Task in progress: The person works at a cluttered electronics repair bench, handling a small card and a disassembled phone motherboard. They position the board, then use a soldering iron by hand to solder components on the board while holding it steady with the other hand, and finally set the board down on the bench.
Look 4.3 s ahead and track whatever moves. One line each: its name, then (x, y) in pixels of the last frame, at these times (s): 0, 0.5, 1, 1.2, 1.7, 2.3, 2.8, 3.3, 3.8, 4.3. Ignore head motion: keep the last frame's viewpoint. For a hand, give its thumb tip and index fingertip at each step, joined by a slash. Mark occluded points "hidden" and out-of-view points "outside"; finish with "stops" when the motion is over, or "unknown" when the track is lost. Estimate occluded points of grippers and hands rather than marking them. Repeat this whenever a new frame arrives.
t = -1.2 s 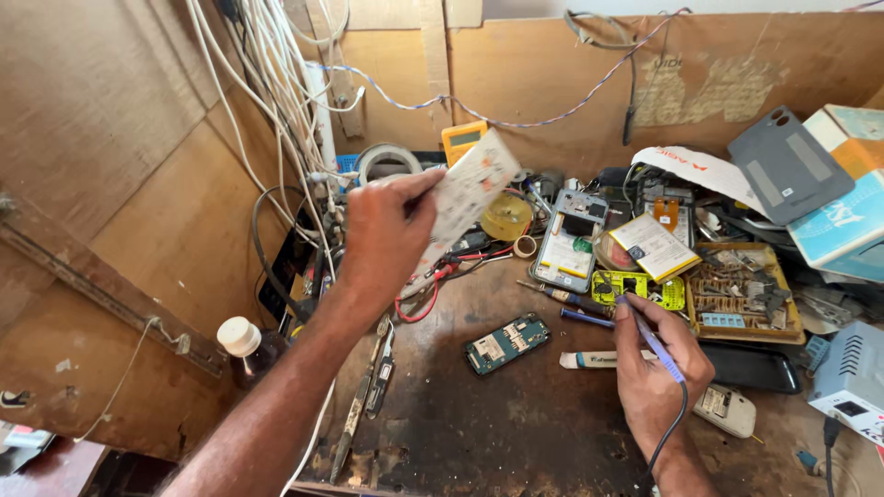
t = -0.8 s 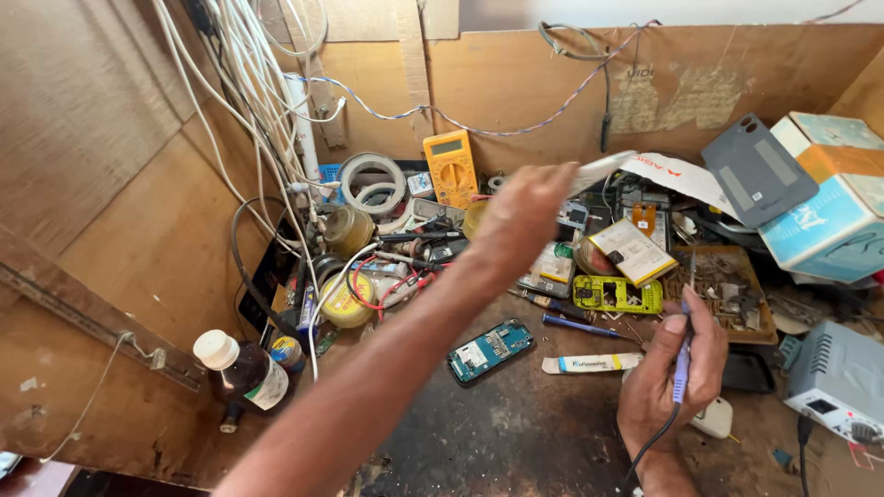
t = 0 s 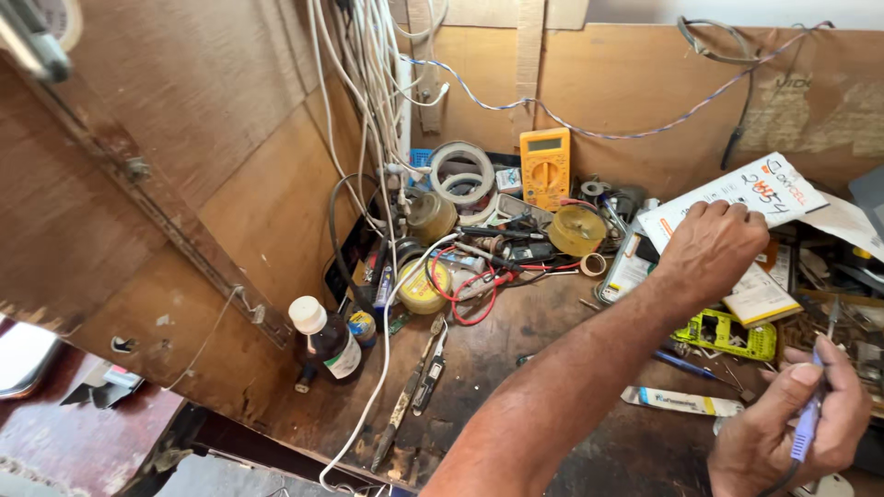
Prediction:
purple-handled soldering iron: (811, 400) (799, 403) (783, 404) (780, 402) (777, 400) (688, 376) (594, 332) (589, 331) (635, 333) (617, 340)
left hand: (743, 239)/(751, 229) (500, 304)/(500, 291) (464, 311)/(463, 307) (466, 313)/(466, 307) (458, 289)/(453, 286) (519, 310)/(515, 306) (520, 320)/(516, 313) (535, 325)/(535, 299) (528, 307)/(524, 301) (537, 305)/(530, 308)
right hand: (806, 378)/(814, 354) (793, 370)/(797, 347) (773, 369)/(775, 352) (770, 369)/(771, 352) (764, 366)/(767, 351) (662, 340)/(658, 311) (559, 325)/(555, 305) (557, 324)/(556, 310) (597, 312)/(597, 292) (594, 327)/(603, 313)

